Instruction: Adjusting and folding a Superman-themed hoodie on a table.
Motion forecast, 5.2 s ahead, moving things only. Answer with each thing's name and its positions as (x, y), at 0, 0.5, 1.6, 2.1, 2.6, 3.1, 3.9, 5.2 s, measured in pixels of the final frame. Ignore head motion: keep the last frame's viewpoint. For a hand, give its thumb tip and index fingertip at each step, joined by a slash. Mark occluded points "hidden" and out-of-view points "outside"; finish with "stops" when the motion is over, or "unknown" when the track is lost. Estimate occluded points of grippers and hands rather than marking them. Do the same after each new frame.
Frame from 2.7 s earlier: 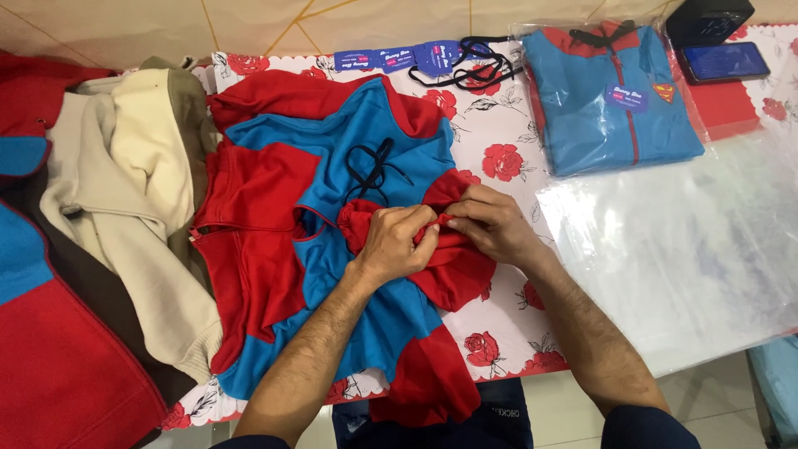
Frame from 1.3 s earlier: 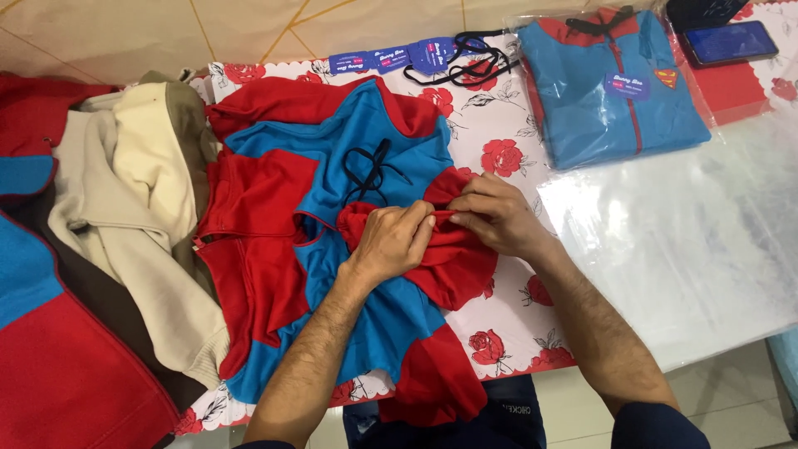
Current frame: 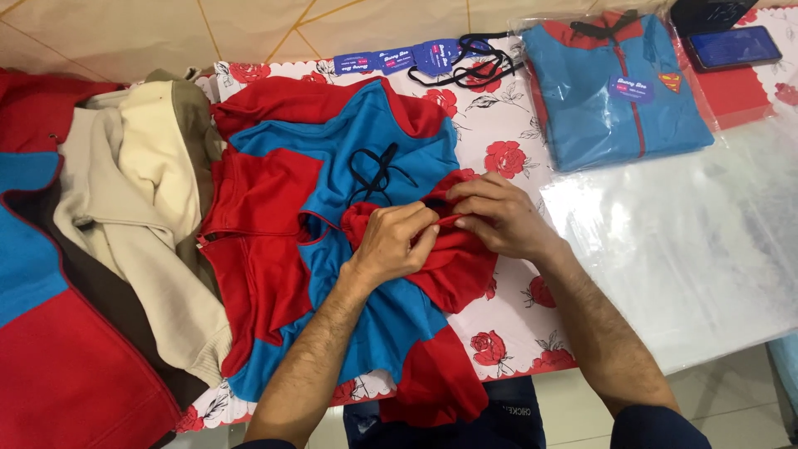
left hand: (434, 223)/(435, 229) (429, 224)/(416, 237) (431, 224)/(431, 233) (443, 229)/(434, 217) (429, 225)/(414, 240) (428, 223)/(416, 238) (432, 221)/(427, 235) (421, 224)/(405, 228)
right hand: (452, 217)/(452, 215) (443, 222)/(439, 218) (436, 225)/(433, 224) (446, 221)/(445, 220) (448, 215)/(446, 215) (442, 225)/(441, 220) (441, 227)/(436, 225) (450, 217)/(452, 218)

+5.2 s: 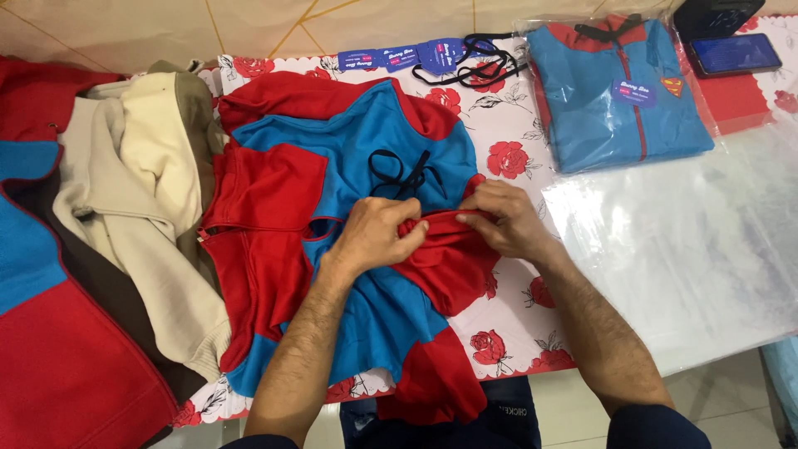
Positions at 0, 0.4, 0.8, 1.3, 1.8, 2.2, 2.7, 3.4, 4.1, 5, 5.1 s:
left hand: (425, 221)/(409, 225) (417, 215)/(388, 220) (388, 194)/(364, 209) (405, 211)/(399, 206) (406, 195)/(418, 196) (420, 203)/(433, 201) (419, 199)/(429, 196) (427, 209)/(431, 205) (423, 210)/(419, 215) (440, 216)/(440, 223) (440, 216)/(440, 223)
right hand: (454, 215)/(455, 216) (461, 210)/(462, 212) (488, 194)/(490, 198) (465, 205)/(469, 197) (459, 208)/(461, 198) (439, 214)/(443, 187) (447, 213)/(450, 210) (449, 212)/(446, 209) (454, 210)/(451, 209) (445, 216)/(440, 214) (446, 214)/(442, 214)

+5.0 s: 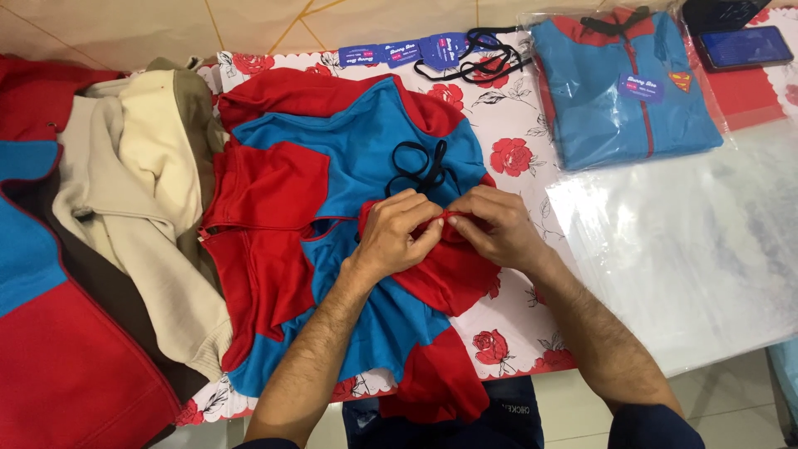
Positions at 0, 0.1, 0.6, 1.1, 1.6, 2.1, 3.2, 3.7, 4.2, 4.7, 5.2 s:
left hand: (441, 215)/(442, 222) (441, 215)/(442, 222) (438, 212)/(433, 208) (436, 208)/(439, 208) (441, 212)/(445, 211) (443, 217)/(446, 221) (445, 216)/(447, 212) (443, 217)/(444, 218) (447, 220)/(448, 222) (427, 206)/(396, 216) (447, 218)/(449, 214)
right hand: (447, 215)/(442, 213) (448, 213)/(443, 213) (459, 207)/(458, 207) (456, 209)/(454, 205) (455, 212)/(452, 211) (449, 218)/(445, 215) (456, 215)/(452, 213) (461, 211)/(460, 209) (454, 219)/(452, 218) (471, 204)/(471, 205) (455, 216)/(455, 214)

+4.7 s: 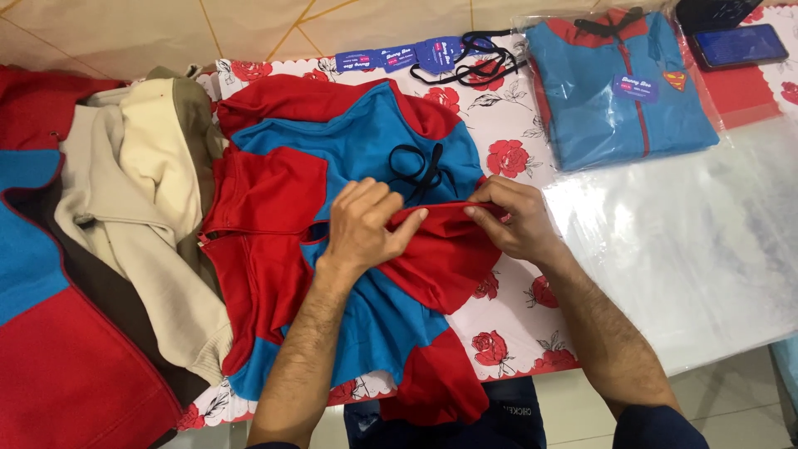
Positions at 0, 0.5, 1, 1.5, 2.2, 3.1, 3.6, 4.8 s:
left hand: (423, 209)/(392, 219) (443, 220)/(445, 216) (439, 220)/(436, 228) (434, 217)/(425, 225) (440, 217)/(443, 218) (438, 218)/(436, 228) (449, 228)/(437, 192) (435, 216)/(431, 231)
right hand: (467, 205)/(466, 207) (451, 218)/(451, 216) (451, 215)/(449, 215) (457, 212)/(455, 212) (448, 215)/(450, 212) (446, 218)/(446, 218) (452, 210)/(456, 212) (444, 224)/(446, 222)

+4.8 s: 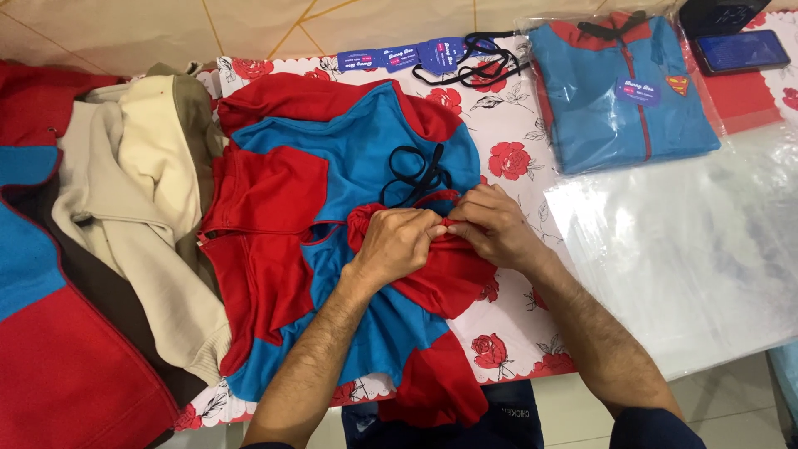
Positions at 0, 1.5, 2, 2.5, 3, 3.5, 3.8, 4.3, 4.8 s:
left hand: (436, 218)/(431, 234) (438, 220)/(439, 227) (438, 220)/(435, 230) (435, 217)/(433, 227) (438, 218)/(438, 227) (439, 218)/(441, 225) (433, 221)/(419, 229) (444, 222)/(434, 195) (435, 217)/(437, 223)

